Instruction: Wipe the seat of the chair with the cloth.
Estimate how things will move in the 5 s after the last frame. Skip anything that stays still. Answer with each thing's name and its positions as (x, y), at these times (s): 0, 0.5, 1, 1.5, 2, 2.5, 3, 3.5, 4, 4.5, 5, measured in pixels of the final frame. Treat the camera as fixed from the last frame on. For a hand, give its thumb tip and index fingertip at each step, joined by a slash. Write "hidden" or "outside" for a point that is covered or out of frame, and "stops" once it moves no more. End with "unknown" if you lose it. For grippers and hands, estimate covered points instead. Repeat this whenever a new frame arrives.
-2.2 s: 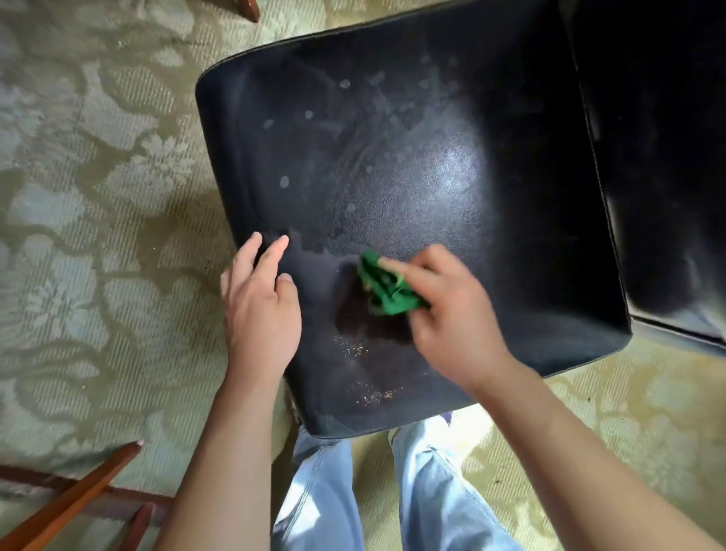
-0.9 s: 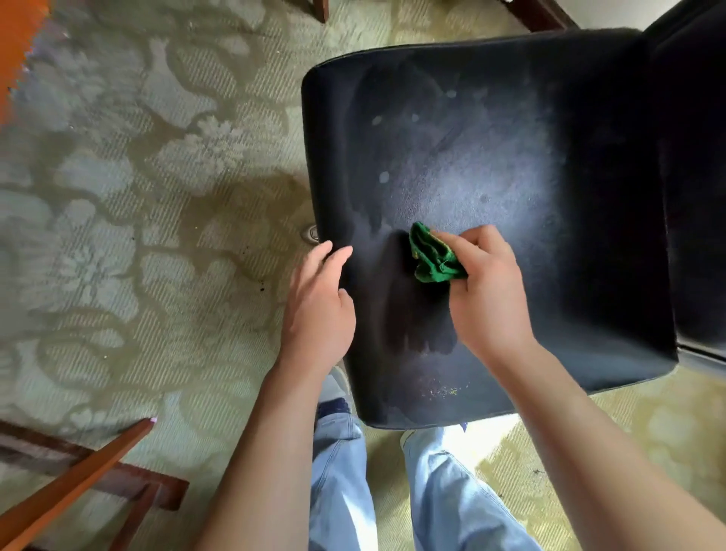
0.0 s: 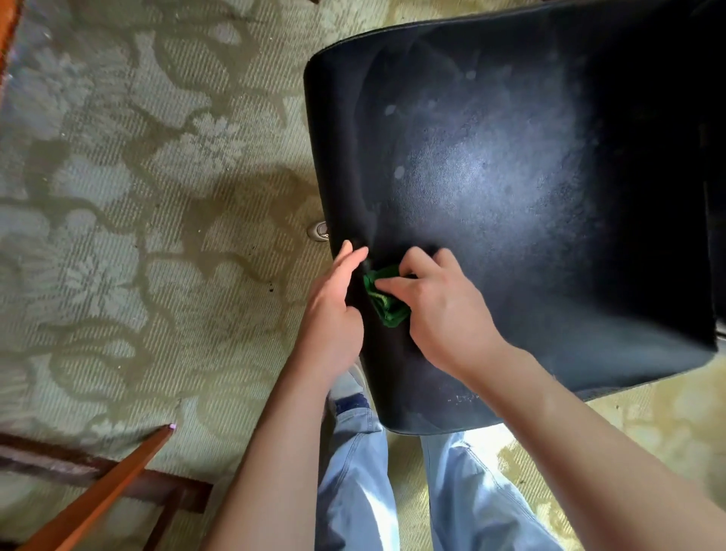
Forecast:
green cloth: (387, 296) (406, 420) (437, 366) (486, 459) (637, 375) (484, 429) (539, 350) (431, 454) (406, 419) (466, 484) (444, 456)
black leather swivel chair: (528, 204) (574, 243) (614, 292) (656, 317) (677, 331) (667, 321) (641, 322) (630, 327) (566, 350) (598, 335) (633, 346)
left hand: (339, 316)/(364, 248) (356, 319)/(368, 255) (365, 353)/(402, 298) (416, 364)/(414, 310) (432, 376)/(443, 330) (427, 374)/(438, 326) (415, 370)/(438, 325) (385, 364)/(411, 322) (363, 390)/(386, 342) (395, 393)/(391, 348) (423, 386)/(424, 344)
right hand: (409, 296)/(376, 281) (440, 400)/(390, 392) (463, 363)/(426, 348) (527, 463)/(478, 429) (647, 414)/(639, 356) (517, 451)/(476, 402) (562, 378)/(540, 328) (459, 453)/(418, 430) (423, 427)/(404, 414) (497, 489)/(459, 453) (473, 482)/(439, 435)

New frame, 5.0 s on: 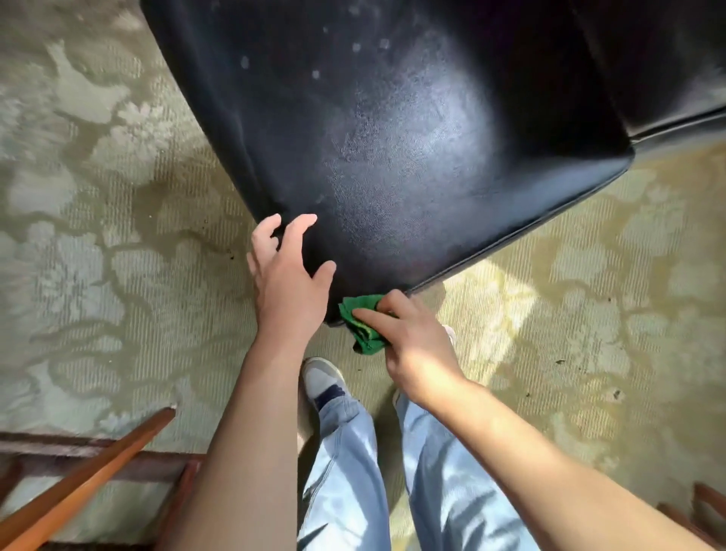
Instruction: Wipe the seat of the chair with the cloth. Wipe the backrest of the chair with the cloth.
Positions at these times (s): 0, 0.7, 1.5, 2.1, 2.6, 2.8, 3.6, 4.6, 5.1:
green cloth: (363, 324) (389, 273) (423, 187) (488, 61) hidden hidden hidden hidden hidden
black leather swivel chair: (425, 97) (443, 74) outside outside hidden hidden hidden hidden hidden
left hand: (329, 262)/(316, 218) (324, 260)/(312, 216) (337, 187)/(326, 157) (340, 125)/(353, 65) unknown
right hand: (395, 340)/(357, 306) (421, 288)/(387, 249) (449, 198)/(414, 169) (486, 68)/(486, 29) unknown

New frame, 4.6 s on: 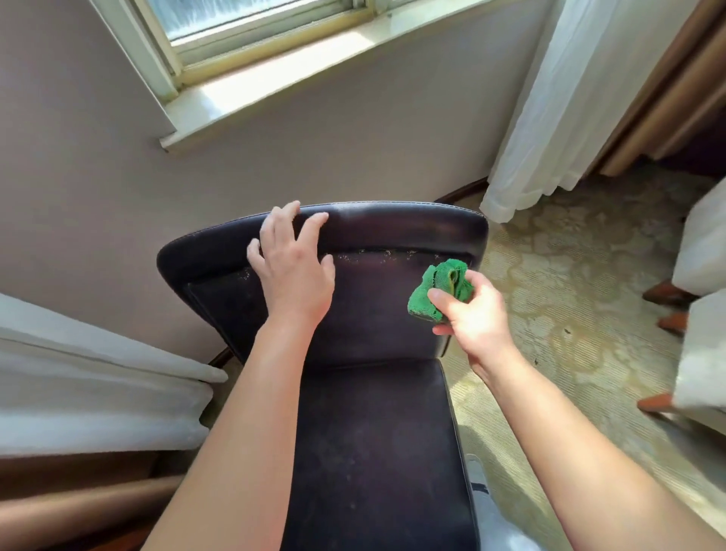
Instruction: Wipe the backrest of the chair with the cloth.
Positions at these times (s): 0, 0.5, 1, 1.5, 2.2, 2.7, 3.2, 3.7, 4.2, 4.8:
green cloth: (440, 290) (462, 266) (431, 256) (353, 256) (403, 252) (331, 254) (339, 265) (309, 260) (263, 276) (248, 279)
black leather swivel chair: (346, 366) (347, 356) (339, 345) (323, 340) (324, 348) (305, 346) (304, 356) (287, 358) (283, 364) (269, 367)
left hand: (326, 257)/(320, 217) (319, 245)/(308, 204) (308, 245)/(294, 205) (299, 243)/(285, 207) (259, 250)/(243, 215) (249, 252)/(234, 219) (206, 267)/(176, 242) (173, 285)/(147, 254) (172, 290)/(140, 262) (147, 311)/(128, 285)
right hand: (430, 292)/(444, 275) (457, 271)/(468, 251) (429, 267)/(434, 251) (358, 271)/(358, 250) (401, 266)/(405, 244) (340, 271)/(338, 251) (339, 277)/(337, 250) (314, 275)/(311, 254) (273, 292)/(262, 266) (260, 292)/(252, 270)

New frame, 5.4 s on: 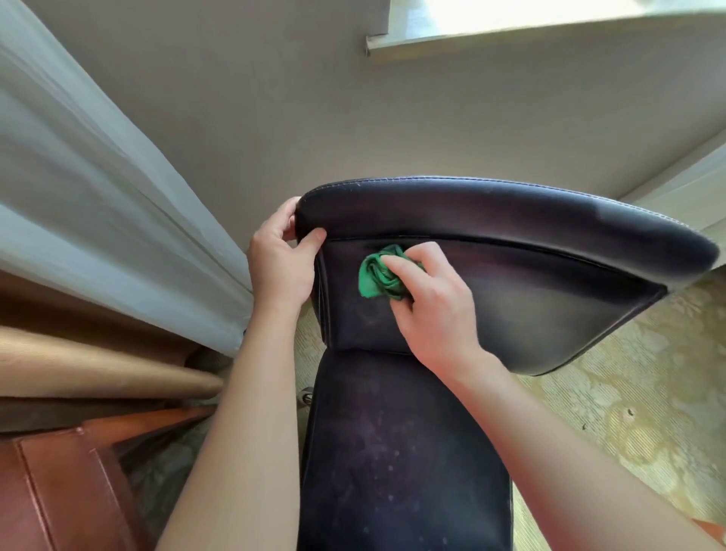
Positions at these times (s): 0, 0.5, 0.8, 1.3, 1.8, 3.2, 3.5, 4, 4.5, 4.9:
green cloth: (383, 274) (362, 249) (356, 277) (557, 282) (636, 283) (575, 273) (590, 267) (524, 252) (496, 273) (465, 251)
black leather swivel chair: (417, 358) (403, 351) (414, 358) (487, 365) (505, 360) (484, 349) (481, 347) (479, 349) (464, 360) (432, 352)
left hand: (320, 235)/(323, 199) (312, 228)/(312, 195) (310, 232)/(313, 202) (451, 227)/(444, 177) (528, 232)/(515, 183) (515, 222)/(506, 182) (518, 220)/(508, 182) (515, 216)/(505, 179) (395, 223)/(384, 177) (353, 217)/(341, 178)
right hand: (403, 290)/(389, 256) (385, 267)/(371, 244) (373, 289)/(356, 264) (550, 296)/(563, 266) (632, 300)/(650, 271) (574, 290)/(583, 258) (590, 283)/(590, 266) (528, 270)/(523, 243) (501, 292)/(499, 258) (475, 267)/(471, 239)

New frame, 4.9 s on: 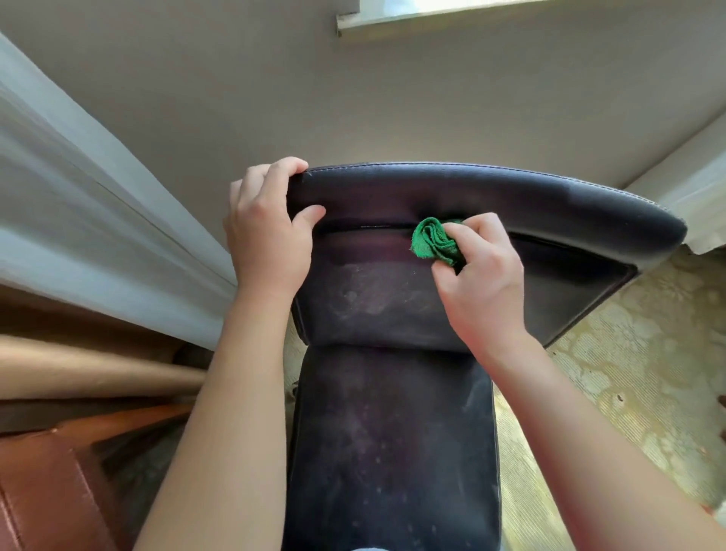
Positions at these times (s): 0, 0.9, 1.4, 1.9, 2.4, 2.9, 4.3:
green cloth: (436, 242) (338, 240) (403, 240) (318, 242) (385, 269) (352, 266) (356, 315)
black leather swivel chair: (403, 348) (383, 341) (389, 349) (372, 342) (389, 352) (380, 350) (387, 347)
left hand: (317, 208)/(303, 167) (316, 200)/(302, 168) (300, 218)/(286, 166) (299, 208)/(288, 166) (275, 228)/(260, 180) (275, 251)/(261, 224) (267, 245)/(268, 232)
right hand: (446, 259)/(442, 230) (353, 255)/(350, 237) (415, 258)/(409, 231) (335, 257)/(334, 242) (394, 291)/(382, 245) (350, 277)/(357, 249) (380, 329)/(356, 302)

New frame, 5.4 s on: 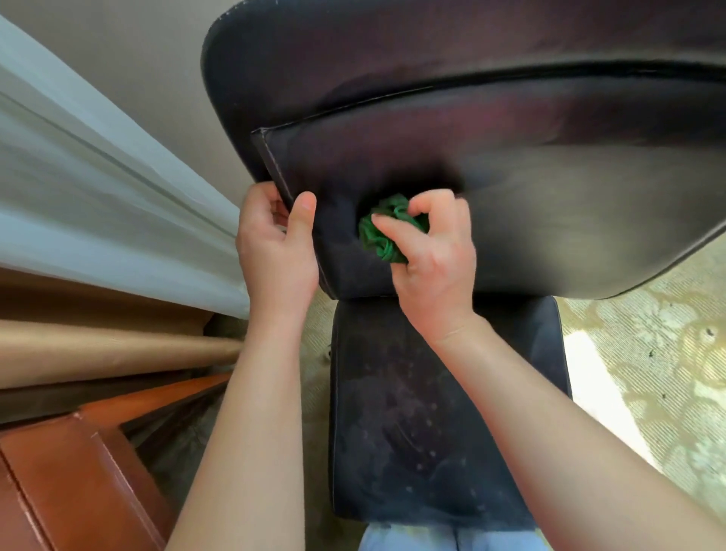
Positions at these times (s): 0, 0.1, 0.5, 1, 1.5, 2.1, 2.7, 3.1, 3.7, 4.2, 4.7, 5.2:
green cloth: (391, 228) (396, 264) (542, 205) (418, 230) (594, 237) (351, 281) (368, 268) (514, 283) (416, 262) (430, 279) (425, 294) (459, 282)
black leather swivel chair: (448, 290) (447, 294) (472, 297) (466, 297) (474, 298) (440, 299) (433, 296) (460, 304) (462, 298) (454, 297) (459, 297) (469, 299)
left hand: (302, 191)/(297, 194) (301, 194)/(295, 194) (313, 206)/(293, 197) (306, 206)/(280, 202) (308, 214)/(279, 207) (305, 216)/(280, 216) (306, 215)/(272, 208) (321, 230)/(285, 220) (336, 242)/(290, 226) (337, 243)/(291, 232) (337, 250)/(294, 240) (350, 255)/(292, 243)
right hand: (404, 230)/(382, 210) (407, 279)/(387, 254) (544, 220)/(547, 186) (438, 242)/(422, 218) (588, 252)/(608, 224) (364, 291)/(350, 269) (378, 283)/(361, 261) (510, 291)/(523, 270) (414, 280)/(417, 256) (425, 287)/(432, 270) (430, 304)/(433, 282) (459, 296)/(464, 274)

